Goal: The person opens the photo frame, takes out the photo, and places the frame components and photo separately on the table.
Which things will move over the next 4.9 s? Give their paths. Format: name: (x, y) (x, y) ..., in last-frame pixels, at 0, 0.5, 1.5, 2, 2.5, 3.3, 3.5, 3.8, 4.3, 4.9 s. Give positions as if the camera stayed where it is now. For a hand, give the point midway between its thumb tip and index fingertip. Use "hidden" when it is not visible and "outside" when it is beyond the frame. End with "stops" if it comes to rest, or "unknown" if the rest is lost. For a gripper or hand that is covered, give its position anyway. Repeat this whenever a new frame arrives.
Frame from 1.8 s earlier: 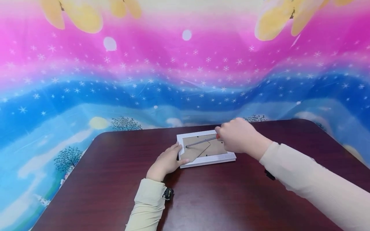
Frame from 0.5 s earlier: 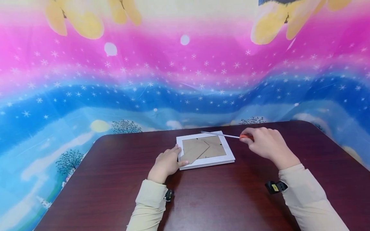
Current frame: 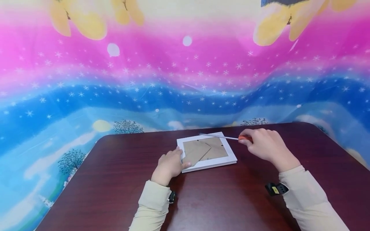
left hand: (188, 157) (187, 159) (183, 160) (187, 164) (192, 163) (197, 167) (200, 169) (198, 168) (195, 161) (197, 164)

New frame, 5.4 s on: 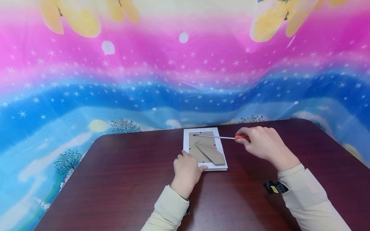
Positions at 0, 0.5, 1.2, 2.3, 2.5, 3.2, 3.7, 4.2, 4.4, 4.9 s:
orange-handled screwdriver: (234, 138) (234, 138) (232, 145) (232, 146) (230, 147) (229, 145) (226, 140) (216, 132) (211, 130) (199, 133)
right hand: (239, 139) (238, 140) (236, 146) (236, 148) (235, 148) (234, 146) (233, 138) (225, 130) (218, 128) (203, 128)

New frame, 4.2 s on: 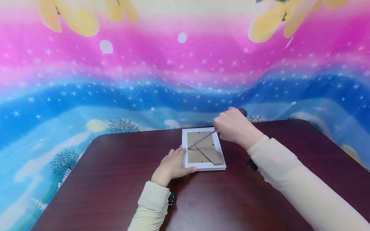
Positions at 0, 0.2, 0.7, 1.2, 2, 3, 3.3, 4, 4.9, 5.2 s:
orange-handled screwdriver: (214, 132) (209, 130) (197, 133) (209, 127) (203, 131) (199, 124) (204, 134) (223, 142) (246, 132) (253, 131)
right hand: (223, 130) (217, 128) (201, 128) (217, 122) (211, 129) (195, 135) (212, 133) (229, 142) (249, 132) (257, 131)

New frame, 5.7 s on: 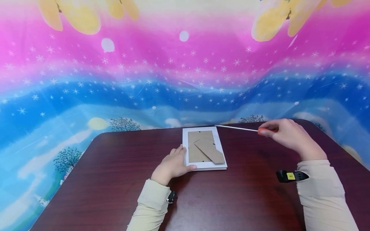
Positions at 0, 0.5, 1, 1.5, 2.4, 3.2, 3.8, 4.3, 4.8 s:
orange-handled screwdriver: (256, 131) (254, 132) (253, 131) (252, 131) (250, 131) (247, 133) stops
left hand: (193, 157) (194, 160) (197, 165) (189, 152) (191, 157) (195, 163) (197, 162) (188, 154) (186, 153)
right hand: (259, 131) (257, 132) (256, 131) (255, 132) (253, 132) (250, 133) stops

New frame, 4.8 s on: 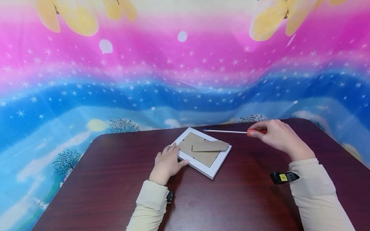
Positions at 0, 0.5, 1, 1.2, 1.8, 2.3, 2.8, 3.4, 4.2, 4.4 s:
white photo frame: (200, 151) (200, 152) (201, 151) (201, 152) (202, 151) (202, 151) (202, 152) (205, 150) (208, 151) (208, 151)
left hand: (185, 153) (185, 156) (189, 162) (191, 164) (188, 153) (187, 156) (188, 157) (192, 160) (193, 162) (192, 158)

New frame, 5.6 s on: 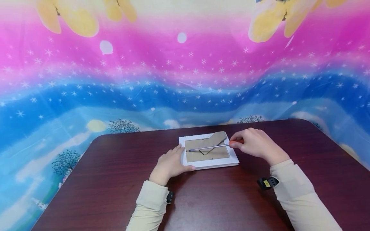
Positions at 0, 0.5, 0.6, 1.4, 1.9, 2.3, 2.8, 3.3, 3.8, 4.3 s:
orange-handled screwdriver: (228, 145) (227, 146) (227, 146) (226, 147) (224, 145) (222, 141) (204, 136) (206, 134) (219, 136) (205, 136)
right hand: (233, 144) (231, 146) (231, 146) (230, 147) (229, 145) (227, 140) (215, 135) (215, 132) (226, 135) (215, 136)

